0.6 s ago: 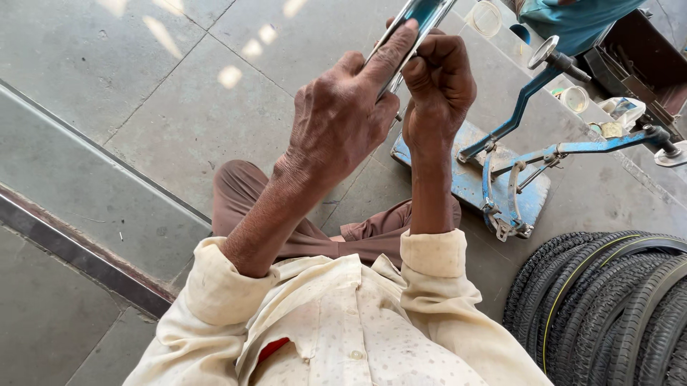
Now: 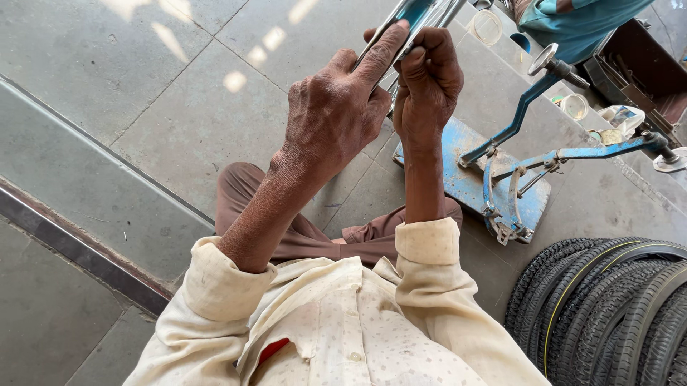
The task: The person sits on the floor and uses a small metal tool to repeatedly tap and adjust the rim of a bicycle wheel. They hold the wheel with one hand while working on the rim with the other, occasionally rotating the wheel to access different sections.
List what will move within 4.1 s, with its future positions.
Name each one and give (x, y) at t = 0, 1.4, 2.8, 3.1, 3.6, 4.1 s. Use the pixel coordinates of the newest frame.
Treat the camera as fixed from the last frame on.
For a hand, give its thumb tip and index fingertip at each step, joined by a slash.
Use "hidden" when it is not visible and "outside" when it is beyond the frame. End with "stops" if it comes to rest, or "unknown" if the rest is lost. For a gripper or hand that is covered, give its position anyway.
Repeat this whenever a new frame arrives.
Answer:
bicycle wheel with blue and chrome rim: (411, 24) (396, 47) (398, 46) (403, 53) (425, 87) (431, 75)
small metal spoke tool: hidden (389, 78) (390, 95) (390, 105) hidden hidden
left hand: (376, 88)/(398, 23) (357, 108)/(375, 56) (358, 123)/(372, 71) (370, 123)/(359, 61) (391, 148)/(361, 80) (370, 150)/(393, 105)
right hand: (419, 37)/(410, 22) (396, 76)/(395, 60) (365, 76)/(387, 57) (378, 106)/(395, 88) (380, 100)/(404, 63) (412, 130)/(398, 81)

